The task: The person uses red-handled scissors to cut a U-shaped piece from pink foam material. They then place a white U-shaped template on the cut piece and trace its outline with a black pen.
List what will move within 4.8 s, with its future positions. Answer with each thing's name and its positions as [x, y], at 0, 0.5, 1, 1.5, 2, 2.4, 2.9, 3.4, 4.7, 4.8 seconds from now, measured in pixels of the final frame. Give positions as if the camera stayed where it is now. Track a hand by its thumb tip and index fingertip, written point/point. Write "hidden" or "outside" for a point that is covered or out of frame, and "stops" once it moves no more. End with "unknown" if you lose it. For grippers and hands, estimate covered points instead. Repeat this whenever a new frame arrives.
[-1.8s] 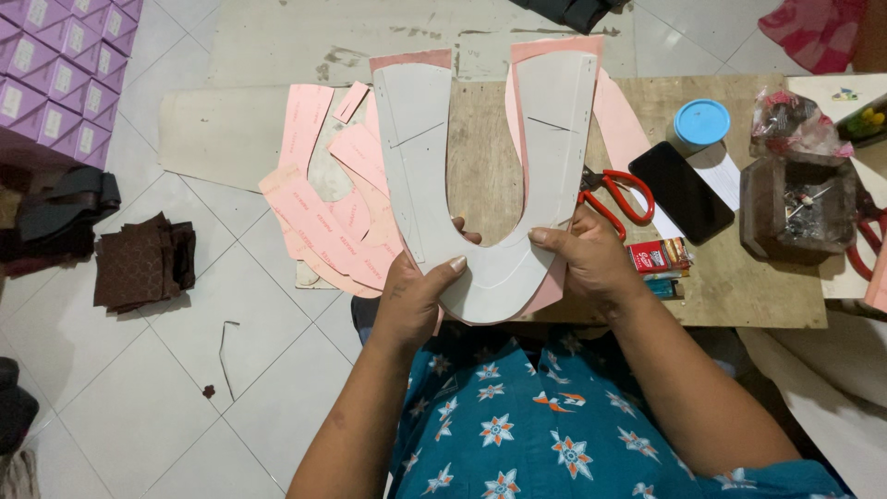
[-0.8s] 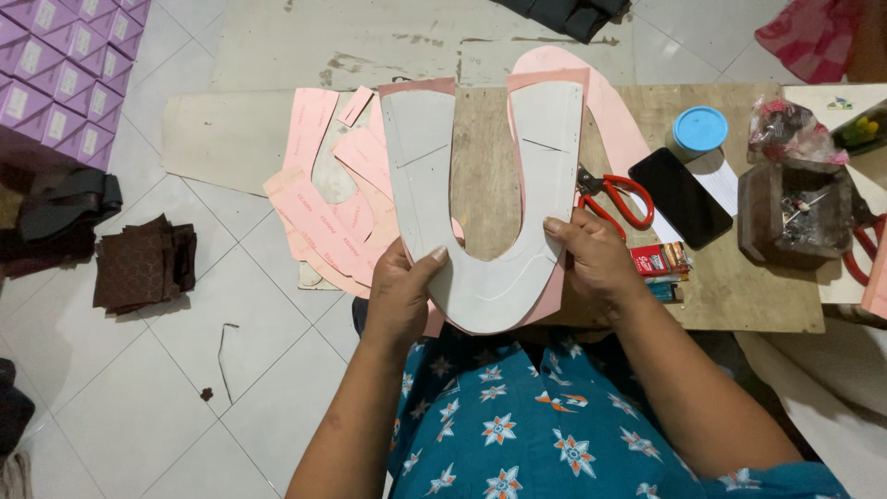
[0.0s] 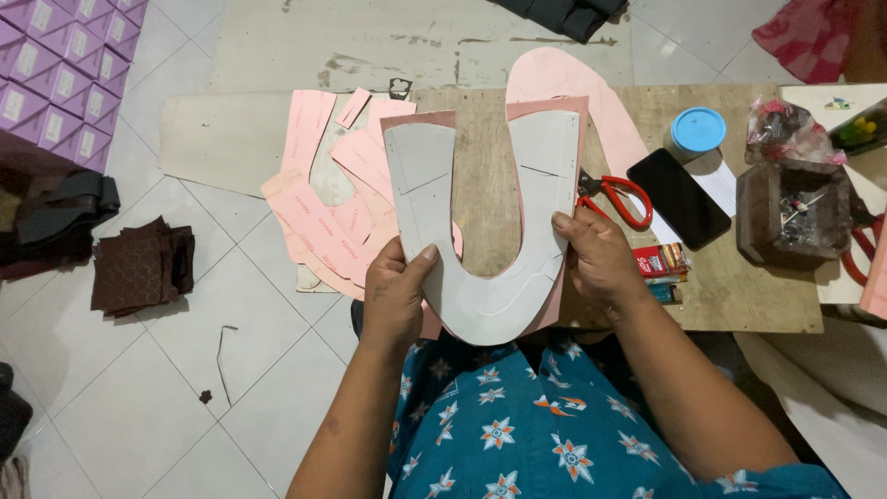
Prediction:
white U-shaped template: [489, 305] [484, 278] [491, 263] [478, 261] [483, 280] [478, 286] [478, 286] [480, 286] [491, 290] [509, 295]
pink U-shaped foam piece with angular edge: [549, 308] [554, 281] [560, 274] [540, 263] [536, 285] [522, 293] [526, 293] [529, 288] [539, 307] [557, 311]
left hand: [430, 250]/[433, 230] [410, 221]/[416, 211] [451, 254]/[455, 232] [437, 255]/[447, 234] [449, 271]/[448, 251] [450, 277]/[420, 277] [440, 258]/[414, 213] [442, 256]/[419, 214] [443, 263]/[413, 227] [448, 273]/[415, 231]
right hand: [561, 216]/[542, 212] [554, 225]/[539, 220] [558, 232]/[540, 214] [559, 240]/[533, 225] [524, 232]/[524, 217] [505, 246]/[512, 231] [515, 247]/[533, 223] [511, 225]/[521, 200] [533, 213]/[539, 207] [552, 213]/[556, 208]

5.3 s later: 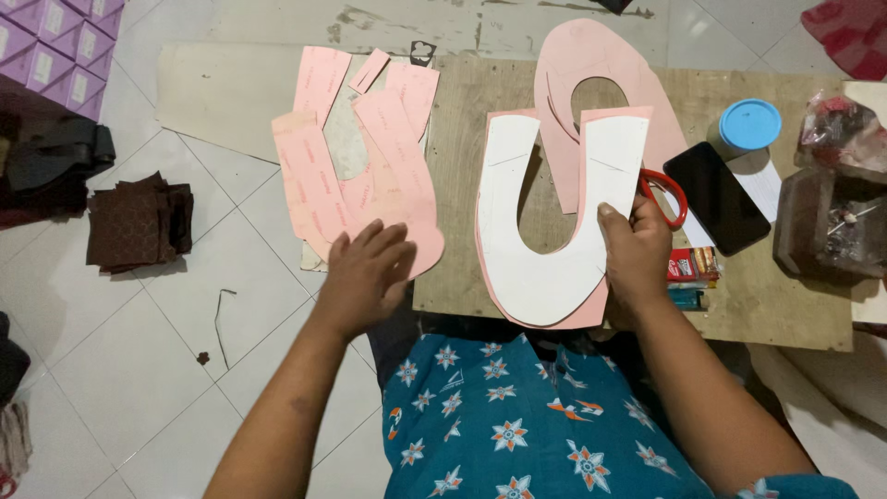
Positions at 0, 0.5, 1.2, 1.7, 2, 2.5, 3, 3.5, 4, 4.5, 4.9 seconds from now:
white U-shaped template: [542, 286] [506, 279] [504, 279] [503, 280] [503, 280] [502, 278] [505, 278] [502, 277] [505, 275] [504, 275] [512, 275]
pink U-shaped foam piece with angular edge: [592, 309] [557, 292] [557, 284] [558, 285] [558, 285] [557, 284] [558, 285] [556, 283] [556, 284] [546, 295] [566, 287]
thin pink foam strip: [593, 154] [593, 154] [593, 154] [598, 122] hidden hidden hidden hidden hidden hidden hidden
left hand: [398, 285]/[410, 246] [444, 242]/[429, 190] [445, 241]/[429, 194] [444, 240]/[429, 194] [445, 240]/[430, 194] [437, 237]/[429, 188] [438, 238]/[429, 187] [437, 239]/[429, 190] [455, 241]/[444, 193] [456, 241]/[446, 197] [452, 234]/[422, 177]
right hand: [604, 207]/[606, 200] [541, 199]/[564, 161] [558, 194]/[579, 166] [613, 112]/[614, 102] [700, 1]/[699, 7] [546, 190]/[576, 184] [543, 196]/[562, 166] [544, 200]/[562, 166] [540, 205]/[561, 171] [531, 212]/[544, 178] [554, 178]/[557, 167]

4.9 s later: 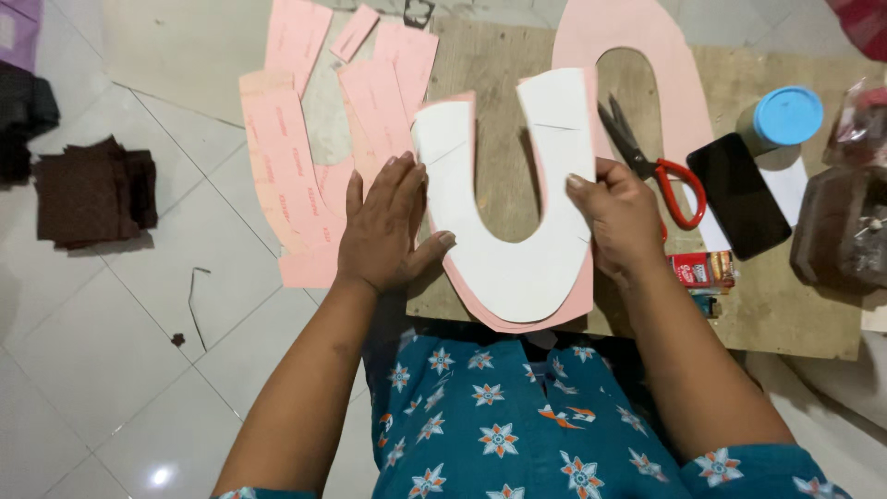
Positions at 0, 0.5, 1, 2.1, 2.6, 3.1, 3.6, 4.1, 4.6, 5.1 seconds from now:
white U-shaped template: [516, 280] [549, 285] [546, 299] [508, 281] [506, 289] [506, 292] [507, 296] [504, 297] [505, 301] [507, 290]
pink U-shaped foam piece with angular edge: [577, 298] [585, 327] [579, 340] [564, 300] [563, 300] [563, 307] [564, 307] [561, 306] [565, 314] [563, 305]
left hand: [450, 233]/[417, 167] [416, 157]/[454, 167] [446, 194]/[462, 206] [457, 245]/[442, 187] [461, 254]/[445, 190] [466, 264]/[449, 197] [459, 253]/[443, 189] [430, 241]/[435, 188] [430, 238]/[426, 187] [446, 197]/[423, 166]
right hand: [568, 173]/[570, 159] [628, 172]/[627, 154] [620, 177]/[639, 155] [552, 202]/[583, 172] [562, 207]/[578, 188] [565, 233]/[580, 205] [572, 232]/[596, 202] [572, 228]/[584, 203] [586, 213]/[586, 195] [590, 204]/[583, 191]

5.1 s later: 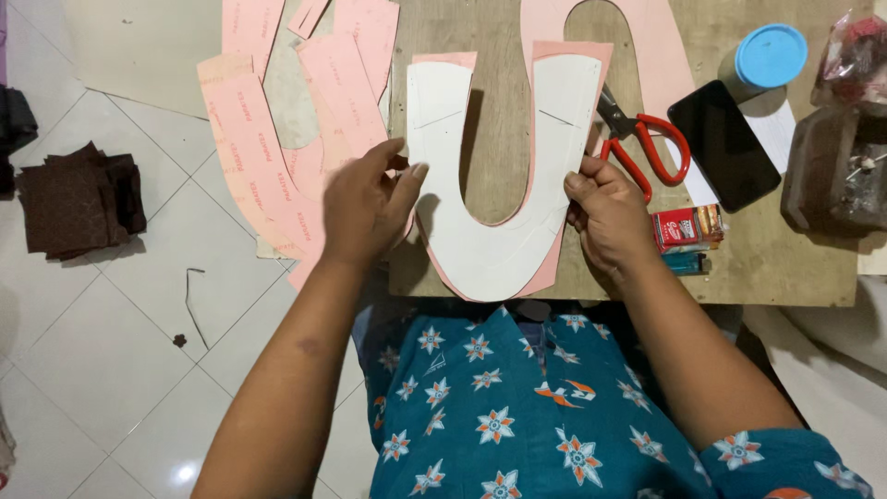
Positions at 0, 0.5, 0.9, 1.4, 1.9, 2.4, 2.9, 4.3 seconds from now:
left hand: [419, 170]/[393, 141] [412, 171]/[412, 163] stops
right hand: [568, 166]/[561, 153] [559, 179]/[555, 157] [559, 186]/[560, 162] [561, 182]/[559, 159] [562, 181]/[560, 159] [560, 179]/[559, 157] [559, 185]/[561, 163] [550, 184]/[560, 169]

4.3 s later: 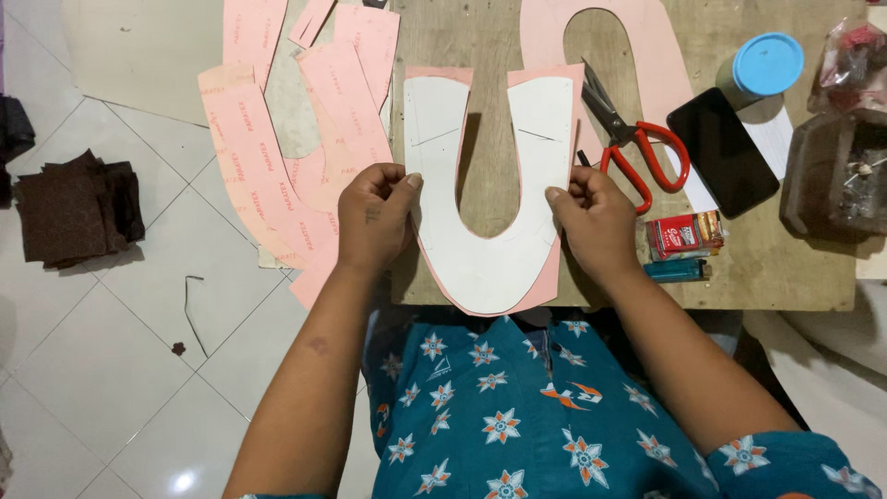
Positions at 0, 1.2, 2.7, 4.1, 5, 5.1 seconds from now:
left hand: [416, 177]/[414, 178] [435, 210]/[425, 170] [437, 205]/[432, 159] stops
right hand: [552, 192]/[561, 176] [546, 198]/[556, 180] [479, 121]/[466, 92] [527, 125]/[531, 103] [531, 143]/[536, 116] [530, 181]/[537, 152]

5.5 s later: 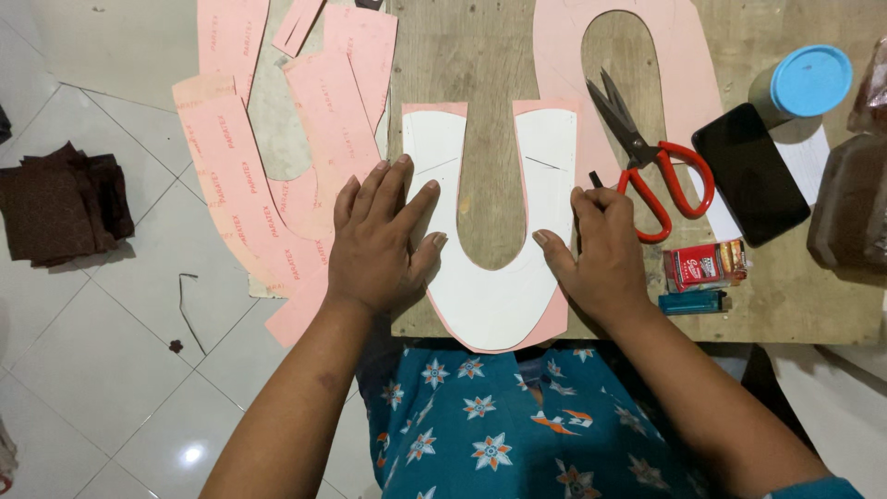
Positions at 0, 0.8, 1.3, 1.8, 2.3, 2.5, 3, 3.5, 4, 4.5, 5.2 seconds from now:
black pen: [596, 180] [596, 180] [596, 180] [600, 200] [604, 219] [599, 219] [607, 159] [613, 99] [609, 98] [609, 101] [578, 194]
right hand: [541, 239]/[579, 192] [538, 238]/[575, 193] [538, 239]/[576, 193] [565, 235]/[590, 196] [608, 242]/[629, 232] [602, 243]/[619, 232] [615, 181]/[631, 157] [585, 125]/[612, 126] [581, 128]/[611, 128] [580, 126]/[612, 118] [589, 160]/[547, 183]

